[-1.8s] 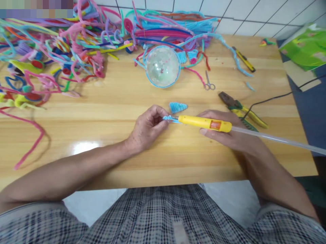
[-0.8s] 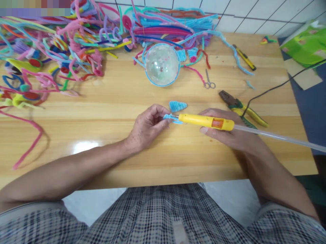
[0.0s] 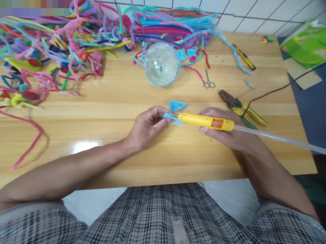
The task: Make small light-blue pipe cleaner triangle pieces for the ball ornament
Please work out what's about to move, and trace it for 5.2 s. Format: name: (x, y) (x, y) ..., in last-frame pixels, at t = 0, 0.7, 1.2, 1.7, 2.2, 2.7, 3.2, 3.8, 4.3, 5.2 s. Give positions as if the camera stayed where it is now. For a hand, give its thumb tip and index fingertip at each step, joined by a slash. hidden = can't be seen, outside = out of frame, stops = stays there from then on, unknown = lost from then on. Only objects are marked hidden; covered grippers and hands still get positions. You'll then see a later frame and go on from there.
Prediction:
right hand: (198, 127)/(201, 126) (198, 128)/(202, 128) (199, 127)/(203, 128) stops

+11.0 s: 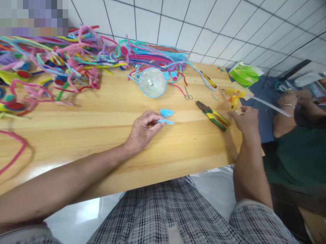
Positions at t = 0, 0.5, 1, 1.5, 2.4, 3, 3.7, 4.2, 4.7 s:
open light-blue pipe cleaner triangle: (166, 122) (165, 120) (166, 124) (173, 130) (164, 132) (165, 130) (168, 124) (164, 122) (164, 123)
left hand: (165, 122)/(165, 122) (166, 122)/(162, 122) (170, 126)/(167, 126) (174, 128)/(172, 126) (159, 128)/(168, 129) (156, 123)/(163, 122) (166, 120)/(167, 123) (172, 124)/(165, 126) (172, 124)/(166, 127)
right hand: (229, 110)/(236, 110) (170, 124)/(169, 120) (169, 123)/(169, 124) (173, 124)/(169, 125) (169, 127)/(170, 127) (166, 133)/(165, 132) (171, 120)/(172, 123) (166, 127)/(169, 125) (166, 126)/(170, 126)

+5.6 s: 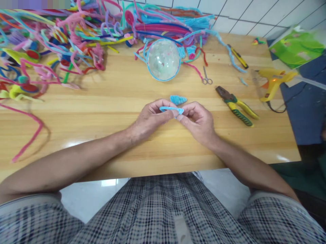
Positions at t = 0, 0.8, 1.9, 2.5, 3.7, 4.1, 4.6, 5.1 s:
open light-blue pipe cleaner triangle: (172, 110) (167, 103) (153, 112) (155, 111) (133, 96) (135, 98) stops
left hand: (182, 112)/(175, 113) (179, 107)/(169, 109) (145, 110)/(145, 112) (150, 111)/(147, 113) (142, 102)/(135, 102) (144, 102)/(136, 104) (146, 102)/(136, 104) (143, 104)/(136, 105)
right hand: (173, 117)/(180, 115) (176, 113)/(179, 110) (177, 112)/(175, 112) (177, 113)/(175, 113) (164, 125)/(162, 123) (164, 128)/(161, 126) (167, 124)/(166, 121) (172, 121)/(166, 117)

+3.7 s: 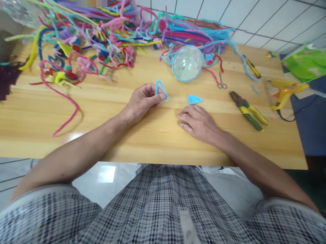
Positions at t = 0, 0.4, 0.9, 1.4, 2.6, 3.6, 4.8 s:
open light-blue pipe cleaner triangle: (161, 91) (162, 92) (162, 93) (163, 93) (168, 107) (169, 107) (175, 105)
left hand: (170, 96)/(160, 96) (171, 97)/(161, 98) (171, 97)/(161, 98) (170, 97)/(161, 99) (178, 113)/(170, 110) (178, 113)/(170, 109) (181, 110)/(169, 112)
right hand: (180, 121)/(177, 119) (180, 124)/(176, 122) (184, 120)/(183, 118) (189, 117)/(184, 113) (182, 112)/(181, 107) (178, 115)/(182, 110) (175, 110)/(179, 110)

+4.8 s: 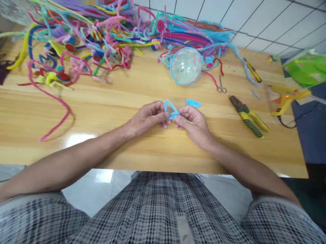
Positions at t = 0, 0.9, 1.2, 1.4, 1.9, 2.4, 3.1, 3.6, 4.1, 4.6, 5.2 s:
open light-blue pipe cleaner triangle: (171, 110) (174, 117) (175, 120) (173, 127) (169, 117) (180, 109) (193, 111) (193, 111) (193, 111) (193, 111) hidden
long wavy light-blue pipe cleaner: (235, 49) (235, 49) (235, 49) (235, 49) (235, 49) (235, 49) (235, 49) (240, 58) (287, 15) (224, 58) (197, 82)
left hand: (177, 116)/(165, 117) (176, 124)/(166, 121) (176, 122)/(166, 125) (177, 124)/(167, 129) (173, 124)/(166, 124) (159, 97)/(141, 113) (202, 134)/(183, 142) (198, 139)/(181, 142) (197, 135)/(180, 138) (203, 123)/(190, 130) (204, 97)/(187, 113)
right hand: (171, 116)/(176, 115) (180, 112)/(177, 106) (179, 119)/(173, 112) (179, 121)/(173, 120) (176, 115)/(174, 117) (178, 109)/(179, 104) (237, 67)/(230, 74) (253, 71)/(254, 69) (285, 42)/(286, 49) (226, 82)/(217, 98) (190, 115)/(190, 124)

